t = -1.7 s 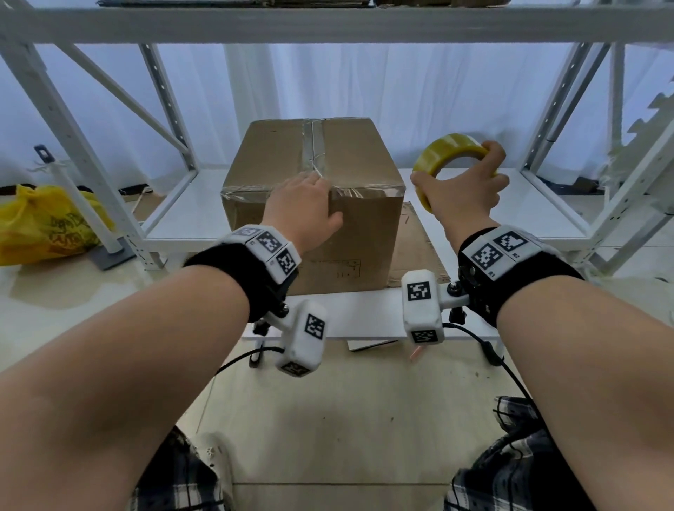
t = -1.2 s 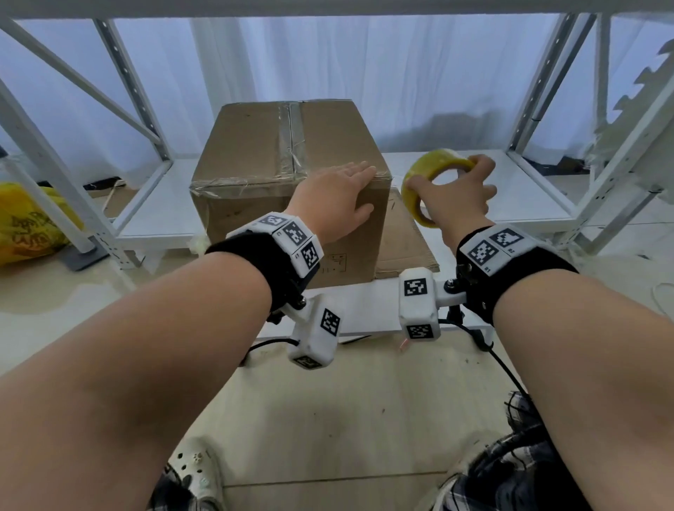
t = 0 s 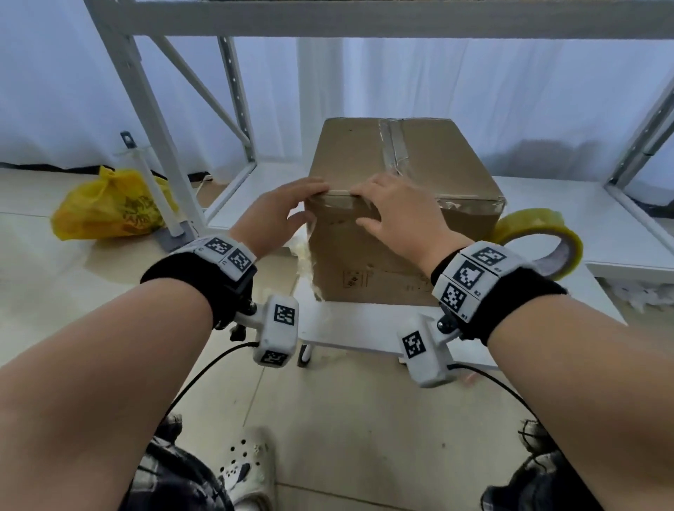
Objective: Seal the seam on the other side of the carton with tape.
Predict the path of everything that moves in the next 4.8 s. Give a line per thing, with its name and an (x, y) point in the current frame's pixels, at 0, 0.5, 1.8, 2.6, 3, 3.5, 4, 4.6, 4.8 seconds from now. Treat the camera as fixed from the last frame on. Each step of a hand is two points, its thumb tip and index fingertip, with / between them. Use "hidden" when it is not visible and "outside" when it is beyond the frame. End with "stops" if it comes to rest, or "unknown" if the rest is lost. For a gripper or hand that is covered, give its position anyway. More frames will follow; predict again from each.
left hand: (308, 213)/(326, 184) (318, 213)/(334, 189) (318, 212)/(331, 186) (355, 185)/(352, 185) (357, 200)/(340, 195) (349, 205)/(349, 185) (371, 198)/(374, 183) (387, 193)/(386, 184) (399, 193)/(395, 184)
right hand: (356, 216)/(351, 188) (362, 206)/(355, 195) (336, 195)/(352, 187) (366, 176)/(373, 188) (367, 198)/(379, 189) (374, 207)/(385, 187) (388, 206)/(401, 191) (406, 208)/(422, 189) (410, 218)/(421, 186)

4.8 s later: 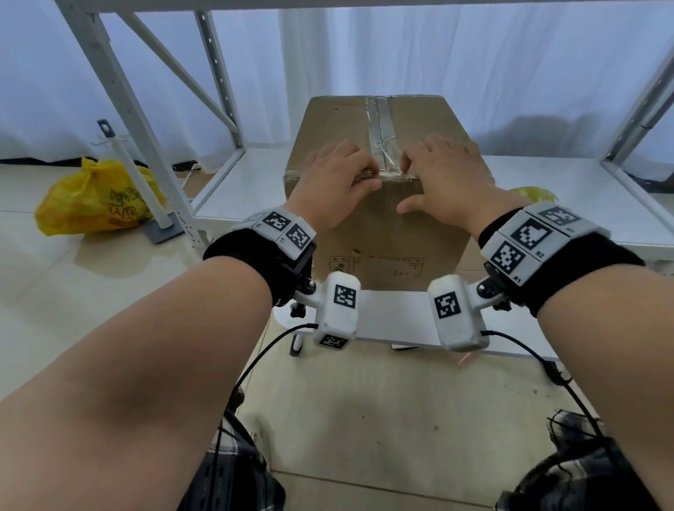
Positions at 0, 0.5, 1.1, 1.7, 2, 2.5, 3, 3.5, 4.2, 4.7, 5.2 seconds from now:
brown cardboard carton: (384, 189) (384, 189) (384, 189) (384, 189) (384, 189) (384, 189) (384, 189) (384, 189) (382, 183) (376, 176) (372, 177)
yellowish packing tape roll: (530, 198) (530, 198) (530, 198) (527, 227) (528, 228) (529, 227) (526, 250) (515, 246) (514, 253) (481, 252) (470, 268)
left hand: (379, 176)/(377, 166) (431, 176)/(422, 169) (451, 177)/(450, 171) (470, 176)/(460, 166) (474, 185)/(477, 169) (491, 182)/(500, 171) (494, 183)/(503, 171) (492, 182)/(492, 188) (478, 183)/(473, 157) (447, 177)/(447, 159) (438, 180)/(442, 154)
right hand: (392, 201)/(403, 167) (465, 154)/(446, 159) (524, 166)/(521, 171) (522, 179)/(515, 184) (521, 185)/(515, 191) (520, 183)/(525, 181) (518, 198)/(518, 207) (517, 201)/(511, 215) (510, 203)/(496, 214) (486, 207)/(477, 217) (479, 224)/(462, 227)

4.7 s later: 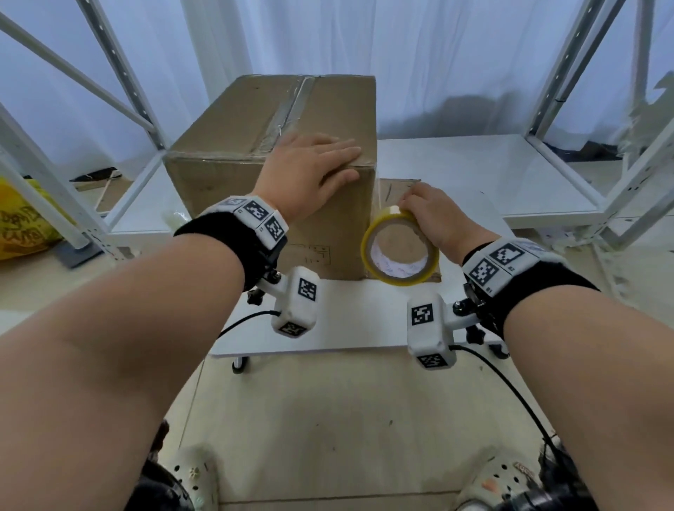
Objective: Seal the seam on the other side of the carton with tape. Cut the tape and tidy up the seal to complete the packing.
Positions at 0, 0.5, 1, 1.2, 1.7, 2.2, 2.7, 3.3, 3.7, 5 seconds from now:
yellowish packing tape roll: (400, 247) (396, 263) (400, 258) (402, 258) (405, 256) (400, 253) (393, 279) (372, 278) (375, 295) (379, 290)
black-handled scissors: hidden hidden (510, 300) (510, 300) (526, 306) (494, 273) (453, 209) (363, 143) (362, 145) (424, 247)
left hand: (355, 169)/(356, 149) (348, 173)/(351, 144) (373, 194)/(369, 172) (394, 230)/(388, 236) (420, 250)/(402, 280) (445, 247)/(413, 224) (406, 249)/(366, 234) (369, 237)/(361, 236) (377, 250)/(371, 269) (374, 255)/(372, 258)
right hand: (403, 197)/(395, 209) (400, 216)/(386, 220) (479, 234)/(468, 228) (514, 268)/(525, 288) (512, 311)/(520, 303) (499, 283)/(518, 262) (442, 238)/(453, 211) (367, 181)/(371, 148) (369, 175)/(370, 143) (425, 270)/(412, 249)

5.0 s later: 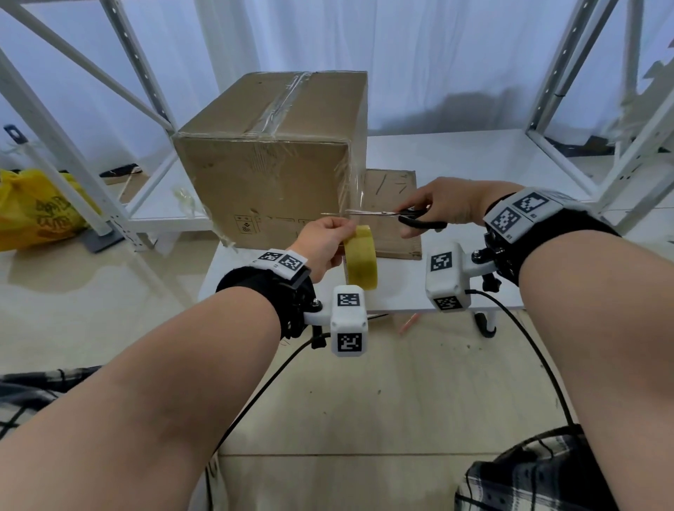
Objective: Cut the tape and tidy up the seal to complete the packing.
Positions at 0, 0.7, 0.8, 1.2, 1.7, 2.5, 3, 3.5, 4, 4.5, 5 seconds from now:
yellowish packing tape roll: (359, 257) (357, 267) (362, 272) (401, 259) (458, 210) (429, 220) stops
black-handled scissors: (395, 215) (400, 216) (405, 218) (478, 242) (500, 268) hidden hidden hidden hidden hidden (465, 279)
left hand: (354, 226)/(352, 229) (357, 236)/(355, 237) (362, 240)/(359, 241) (412, 243)/(413, 233) (453, 230)/(477, 226) (385, 172)/(392, 176) (326, 148)/(335, 126) (326, 146)/(344, 130) (325, 146)/(344, 128) (331, 144)/(334, 130) (314, 152)/(322, 127)
right hand: (395, 235)/(387, 219) (403, 235)/(400, 221) (405, 243)/(406, 225) (467, 263)/(485, 256) (502, 281)/(506, 279) (419, 152)/(416, 171) (369, 178)/(365, 194) (367, 199)/(381, 195) (348, 199)/(354, 201) (357, 157)/(355, 147) (350, 165)/(331, 160)

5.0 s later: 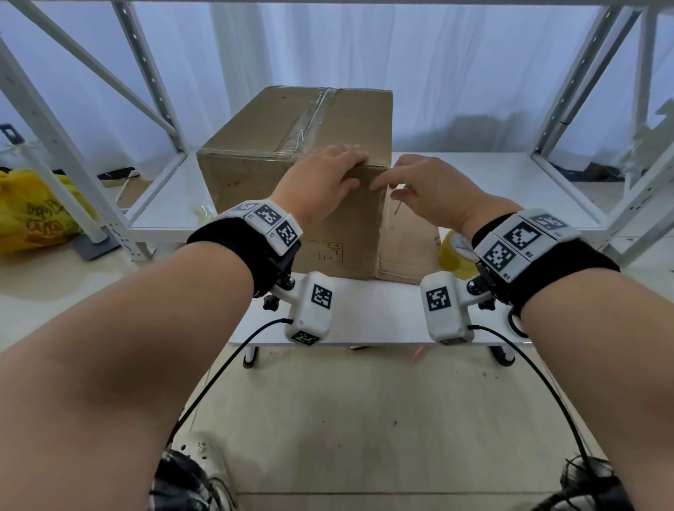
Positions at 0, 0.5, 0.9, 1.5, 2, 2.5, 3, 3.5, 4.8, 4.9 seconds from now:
black-handled scissors: (516, 319) hidden hidden hidden hidden hidden (538, 309) (539, 315) (219, 190) (219, 187)
left hand: (355, 177)/(363, 151) (352, 171)/(364, 149) (367, 194)/(364, 156) (378, 230)/(358, 165) (353, 194)/(350, 150) (331, 185)/(319, 153) (440, 220)/(434, 189) (438, 236)/(429, 224) (214, 231)/(212, 238) (213, 231)/(211, 245)
right hand: (392, 191)/(370, 185) (379, 189)/(382, 190) (370, 182)/(375, 169) (368, 199)/(373, 170) (370, 175)/(370, 161) (374, 178)/(373, 159) (530, 301)/(537, 295) (523, 317)/(537, 301) (228, 211)/(225, 167) (224, 208)/(226, 167)

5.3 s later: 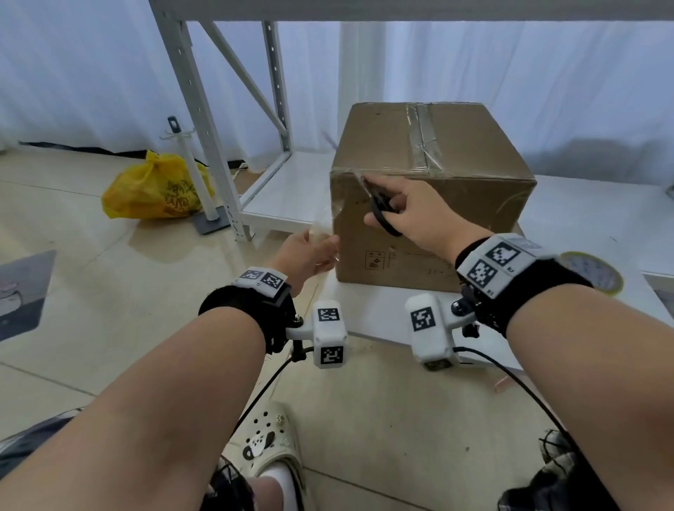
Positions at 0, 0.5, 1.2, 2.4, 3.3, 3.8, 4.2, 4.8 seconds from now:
black-handled scissors: (372, 198) (416, 263) (375, 246) outside (654, 327) (629, 316) stops
left hand: (338, 238)/(335, 240) (339, 243)/(340, 254) (332, 249)/(324, 255) (586, 318)/(572, 311) (606, 310)/(608, 313) (540, 244)/(540, 249) (362, 156)/(360, 141) (332, 241)/(321, 223)
right hand: (364, 219)/(362, 178) (406, 281)/(409, 268) (361, 256)/(365, 255) (641, 315)/outside (621, 331)/(655, 350) (623, 272)/(615, 276) (424, 177)/(416, 157) (400, 188)/(396, 169)

